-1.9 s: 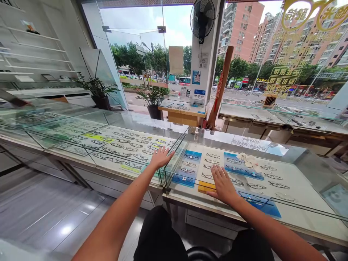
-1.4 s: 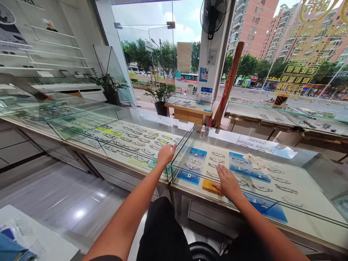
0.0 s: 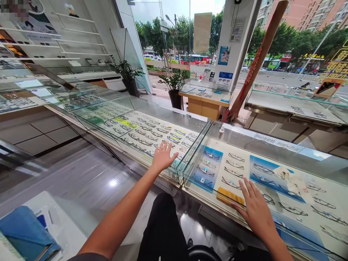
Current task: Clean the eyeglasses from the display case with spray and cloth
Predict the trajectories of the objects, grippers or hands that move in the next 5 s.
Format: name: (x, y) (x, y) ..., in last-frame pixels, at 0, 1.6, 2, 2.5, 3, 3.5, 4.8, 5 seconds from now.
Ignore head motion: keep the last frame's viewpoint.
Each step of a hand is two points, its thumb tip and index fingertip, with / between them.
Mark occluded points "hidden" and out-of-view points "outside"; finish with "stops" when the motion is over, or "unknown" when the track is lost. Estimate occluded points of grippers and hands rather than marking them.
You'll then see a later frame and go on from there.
bunch of dark-framed eyeglasses: hidden hidden hidden hidden (175, 163) (175, 163) (180, 155) (181, 154)
left hand: (178, 152)/(171, 143) (166, 161)/(160, 151) (161, 178)/(157, 181) unknown

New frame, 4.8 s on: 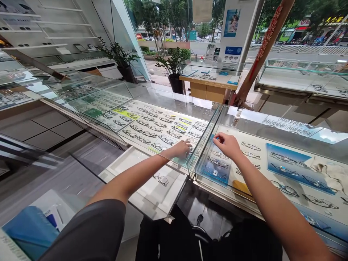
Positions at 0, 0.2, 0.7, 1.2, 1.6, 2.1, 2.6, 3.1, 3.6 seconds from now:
bunch of dark-framed eyeglasses: (189, 146) (189, 145) (187, 149) (184, 152) (177, 170) (169, 193) (232, 162) (237, 166) (234, 168)
left hand: (185, 157)/(186, 157) (185, 156)/(186, 156) (186, 155)/(187, 156) (185, 154)/(183, 154) (171, 173)/(169, 171) (163, 198)/(156, 196) (225, 163)/(223, 163) (234, 165)/(232, 165) (234, 171)/(234, 164)
right hand: (215, 140)/(214, 142) (214, 141)/(214, 143) (213, 143)/(213, 144) (214, 143)/(214, 144) (216, 141)/(217, 144) (253, 136)/(254, 140) (264, 137)/(264, 142) stops

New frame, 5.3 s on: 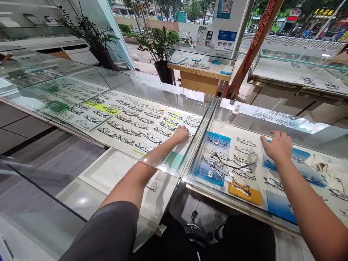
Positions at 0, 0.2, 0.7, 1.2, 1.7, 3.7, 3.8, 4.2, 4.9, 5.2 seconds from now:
thin dark-framed eyeglasses: (186, 136) (187, 134) (172, 161) (148, 198) (232, 146) (232, 137) stops
left hand: (187, 138)/(187, 139) (187, 137)/(188, 138) (173, 158)/(172, 162) (136, 206)/(135, 213) (230, 154)/(227, 155) (150, 188)/(149, 189) (154, 177)/(153, 178) (183, 143)/(182, 142) (191, 123)/(193, 125) (192, 124)/(192, 126)
right hand: (263, 135)/(270, 133) (263, 135)/(270, 133) (263, 136)/(270, 133) (266, 139)/(268, 135) (273, 138)/(270, 139) (273, 136)/(272, 136) stops

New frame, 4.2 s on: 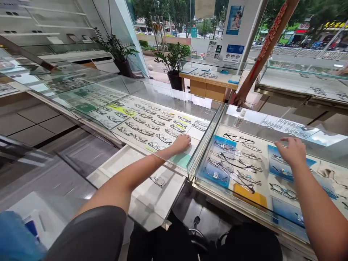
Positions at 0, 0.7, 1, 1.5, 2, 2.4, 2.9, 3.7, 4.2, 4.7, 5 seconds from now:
small clear spray bottle: (239, 118) (239, 118) (239, 118) (239, 118) (239, 118) (240, 116) (288, 136) (309, 147) (310, 147) outside outside
thin dark-framed eyeglasses: (201, 126) (203, 125) (202, 126) (188, 146) (170, 177) (157, 186) (210, 150) (243, 133) (239, 131) stops
left hand: (191, 144)/(189, 143) (198, 127)/(201, 128) (200, 128)/(200, 129) (188, 145)/(188, 147) (165, 176)/(163, 179) (151, 188)/(147, 190) (206, 149)/(201, 149) (238, 131)/(237, 132) (246, 128)/(238, 127) (251, 134)/(245, 136) (239, 176)/(235, 172)
right hand: (277, 141)/(280, 141) (276, 141)/(281, 141) (276, 140)/(280, 141) (276, 141)/(278, 140) (269, 134)/(266, 133) (236, 116)/(240, 114) (284, 135)/(286, 135) (305, 145)/(305, 145) (307, 145)/(306, 145) (347, 146)/outside outside

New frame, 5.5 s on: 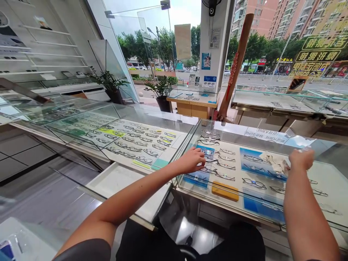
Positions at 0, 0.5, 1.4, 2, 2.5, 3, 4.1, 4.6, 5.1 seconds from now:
shallow white drawer: (126, 190) (126, 190) (137, 181) (137, 179) (138, 176) hidden hidden hidden hidden
left hand: (204, 167)/(202, 167) (195, 170)/(193, 170) (160, 167)/(156, 161) (148, 176)/(139, 173) (152, 171)/(147, 168) (197, 170)/(199, 168) (212, 128)/(210, 130) stops

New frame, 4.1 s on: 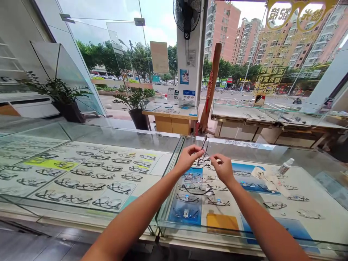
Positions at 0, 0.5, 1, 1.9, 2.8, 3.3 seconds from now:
thin dark-framed eyeglasses: (204, 150) (206, 154) (206, 152) (206, 151) (198, 146) (211, 154)
left hand: (205, 152)/(202, 154) (208, 154)/(204, 157) (206, 153)/(204, 154) (206, 154)/(206, 155) (202, 148)/(199, 149) (210, 156)/(209, 157)
right hand: (211, 158)/(210, 161) (207, 158)/(208, 161) (211, 156)/(212, 159) (210, 160)/(206, 153) (211, 158)/(210, 153) (206, 161)/(204, 155)

